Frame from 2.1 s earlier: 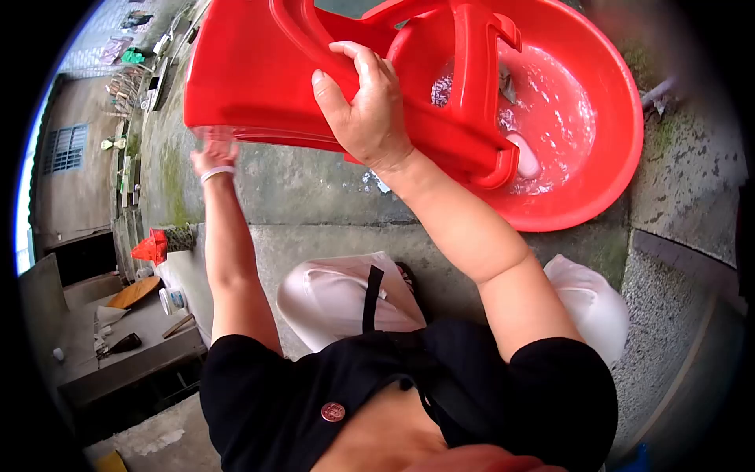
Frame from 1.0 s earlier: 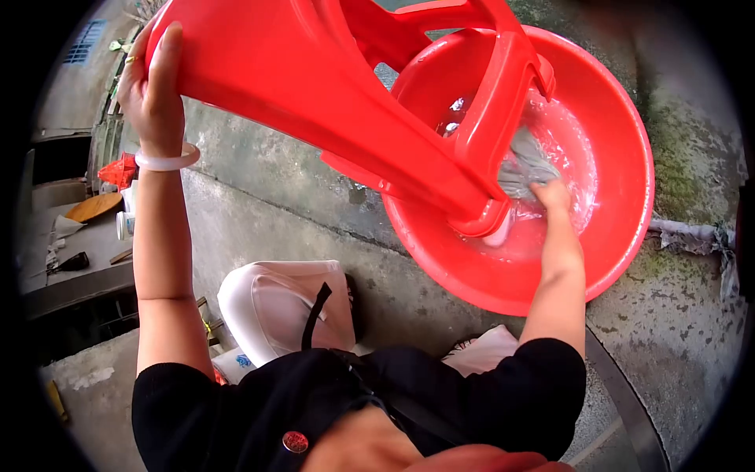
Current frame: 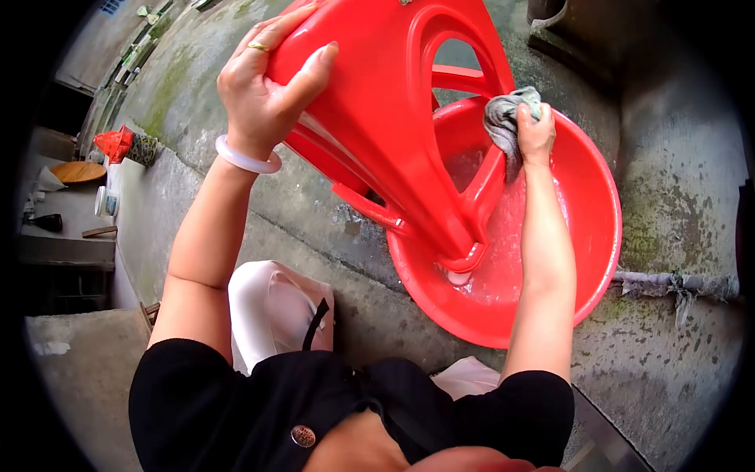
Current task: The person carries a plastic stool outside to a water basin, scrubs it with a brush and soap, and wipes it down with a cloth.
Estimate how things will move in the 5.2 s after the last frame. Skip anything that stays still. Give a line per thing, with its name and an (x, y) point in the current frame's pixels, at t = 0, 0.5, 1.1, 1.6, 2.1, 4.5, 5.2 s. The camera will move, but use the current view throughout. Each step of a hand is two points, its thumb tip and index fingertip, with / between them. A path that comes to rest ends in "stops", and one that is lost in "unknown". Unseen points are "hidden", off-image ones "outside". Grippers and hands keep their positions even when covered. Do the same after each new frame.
red plastic stool: (395, 124) (366, 112) (324, 120) (313, 119) (359, 149) (346, 232) (356, 220)
grey-green cloth: (508, 122) (452, 33) (435, 74) outside (494, 115) (487, 270) (483, 266)
left hand: (333, 46)/(321, 9) (328, 49)/(307, 12) (320, 66)/(294, 25) (309, 68)/(287, 25) (308, 48)/(301, 15) (309, 92)/(297, 70) (302, 78)/(296, 49)
right hand: (521, 106)/(531, 105) (454, 24)/(466, 24) (428, 70)/(440, 62) outside (522, 78)/(512, 85) (464, 270)/(466, 260) (463, 270)/(464, 261)

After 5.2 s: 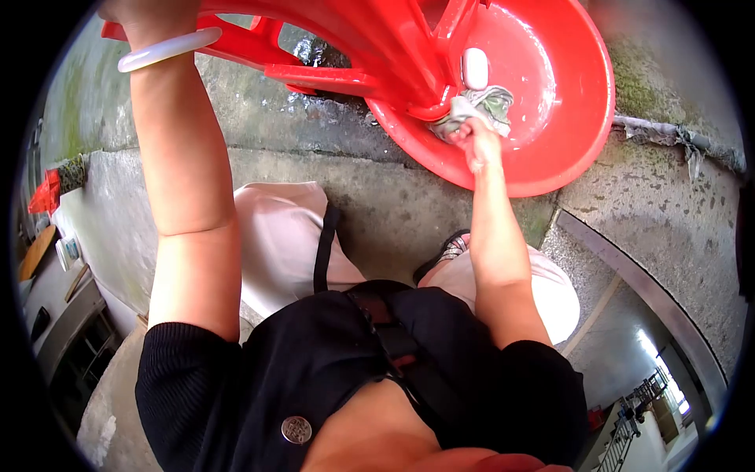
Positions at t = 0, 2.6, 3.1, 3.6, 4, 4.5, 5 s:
red plastic stool: (360, 41) hidden hidden hidden outside outside outside
grey-green cloth: (478, 112) hidden hidden hidden (451, 116) (463, 101) (498, 130)

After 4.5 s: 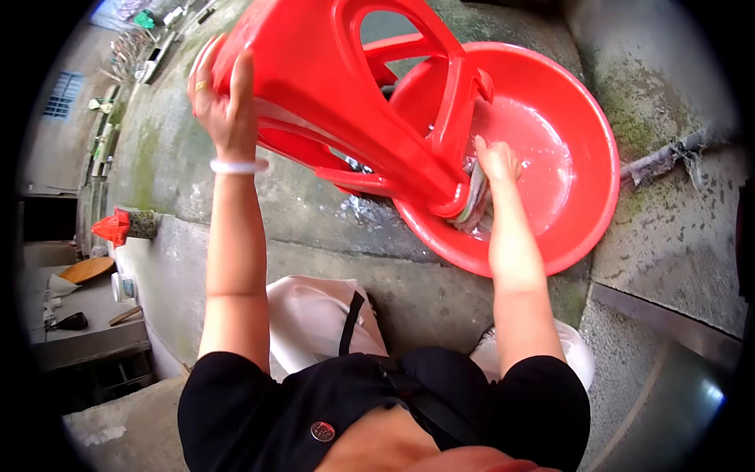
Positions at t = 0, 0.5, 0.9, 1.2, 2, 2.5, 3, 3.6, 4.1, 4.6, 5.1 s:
red plastic stool: (354, 106) (358, 103) (353, 35) (403, 75) (465, 124) (452, 143) (497, 139) (501, 145) (511, 135) (520, 104) (489, 101)
grey-green cloth: (474, 198) (508, 218) (508, 218) (508, 218) (508, 218) (508, 218) (481, 223) (634, 167) (548, 178) (684, 155) (609, 185)
left hand: (238, 60)/(222, 49) (227, 102)/(255, 80) (182, 96)/(205, 77) (229, 92)/(254, 83) (322, 90)/(345, 16) (412, 131)/(379, 85) (448, 150)/(422, 109) (468, 154)/(437, 120) (457, 156)/(421, 123) (460, 151)/(414, 119) (444, 186)/(408, 151)
right hand: (487, 133)/(494, 149) (510, 102)/(489, 110) (536, 157)/(520, 126) (558, 183)/(551, 153) (557, 172)/(545, 147) (553, 185)/(546, 163) (467, 224)/(472, 220) (629, 166)/(642, 164) (582, 180)/(573, 169) (686, 149)/(678, 136) (625, 184)/(617, 168)

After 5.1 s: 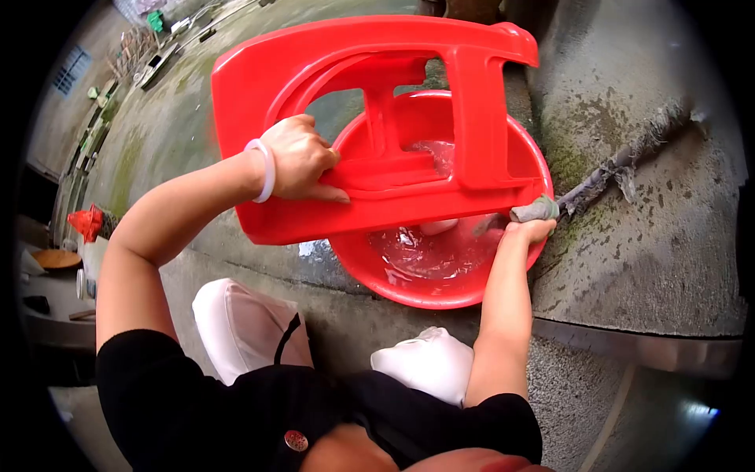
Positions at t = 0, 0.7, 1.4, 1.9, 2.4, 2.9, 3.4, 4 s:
red plastic stool: (377, 130) (388, 153) (398, 138) (402, 170) (406, 173) (391, 179) (395, 165) (396, 180)
grey-green cloth: (531, 212) (513, 168) (541, 141) (531, 217) (545, 232) (537, 191) (507, 181) (504, 213)
left hand: (337, 199)/(309, 169) (379, 224)/(362, 197) (358, 239)/(356, 229) (345, 261)/(342, 256) (349, 258)/(348, 251) (349, 263)/(348, 256) (357, 257)/(354, 252) (353, 266)/(350, 259)
right hand: (552, 211)/(543, 198) (537, 173)/(535, 162) (557, 126)/(559, 132) (537, 211)/(550, 192) (567, 206)/(574, 194) (550, 176)/(551, 155) (536, 162)/(537, 148) (529, 166)/(528, 159)

